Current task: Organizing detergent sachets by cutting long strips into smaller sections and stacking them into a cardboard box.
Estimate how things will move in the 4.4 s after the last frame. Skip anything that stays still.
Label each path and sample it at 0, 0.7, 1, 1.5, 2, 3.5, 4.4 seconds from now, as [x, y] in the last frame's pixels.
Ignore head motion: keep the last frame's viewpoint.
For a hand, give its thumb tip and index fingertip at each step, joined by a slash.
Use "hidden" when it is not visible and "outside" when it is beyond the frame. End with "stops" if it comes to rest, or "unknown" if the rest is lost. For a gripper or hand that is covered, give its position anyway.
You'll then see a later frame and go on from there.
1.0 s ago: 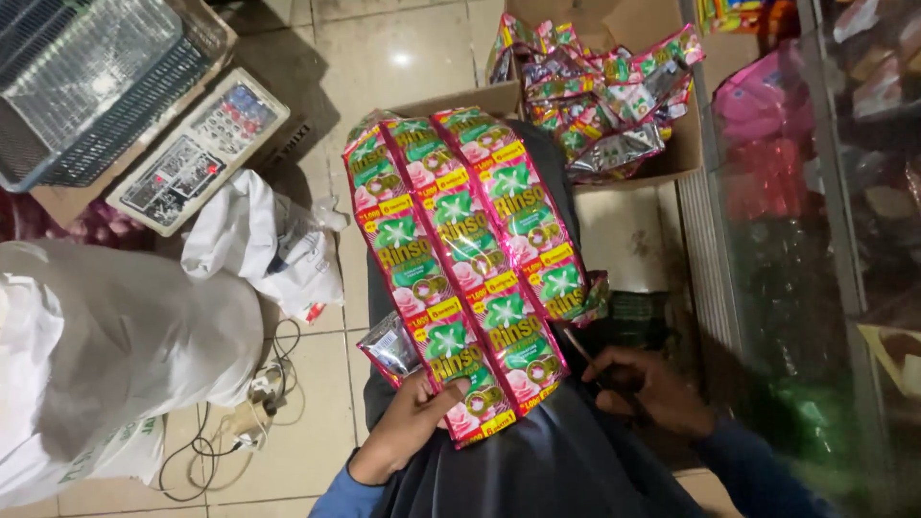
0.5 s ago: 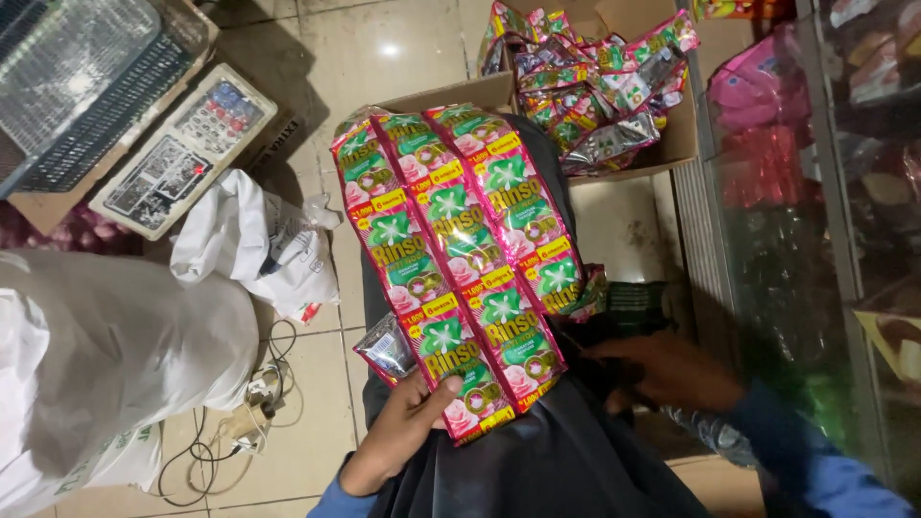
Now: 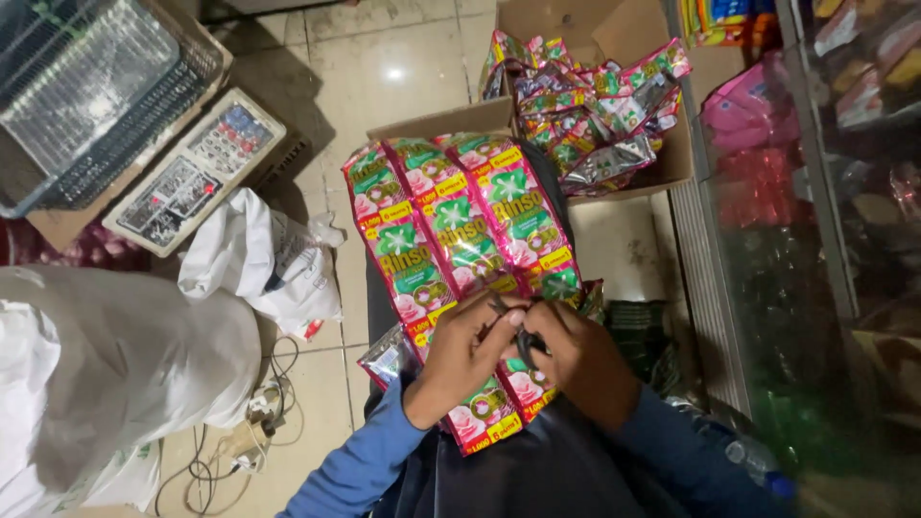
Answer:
black-handled scissors: [521, 335] [630, 372] [586, 366] [573, 356] [570, 353] [560, 341] [549, 336]
left hand: [518, 314]/[527, 311] [524, 360]/[531, 320] [520, 374]/[528, 349] [515, 373]/[527, 347] [514, 373]/[525, 349] [514, 375]/[523, 352] [510, 380]/[517, 363]
right hand: [531, 347]/[526, 326] [621, 387]/[615, 368] [586, 386]/[590, 375] [560, 363]/[579, 360] [555, 360]/[576, 353] [543, 343]/[560, 341] [537, 337]/[547, 325]

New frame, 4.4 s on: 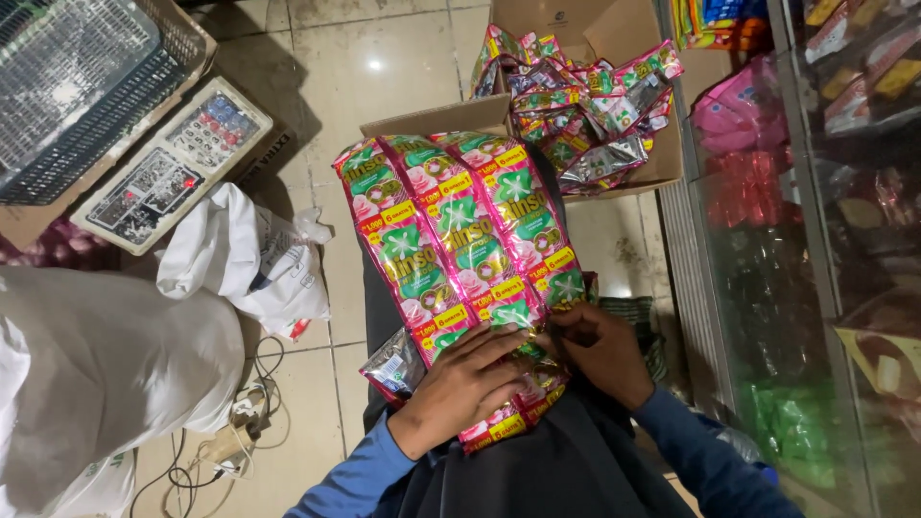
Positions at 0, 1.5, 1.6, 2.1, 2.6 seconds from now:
black-handled scissors: [555, 341] [548, 320] [546, 317] [537, 272] [527, 251]
right hand: [544, 342]/[553, 330] [533, 328]/[548, 317] [532, 324]/[544, 312] [526, 286]/[544, 285] [511, 256]/[538, 264]

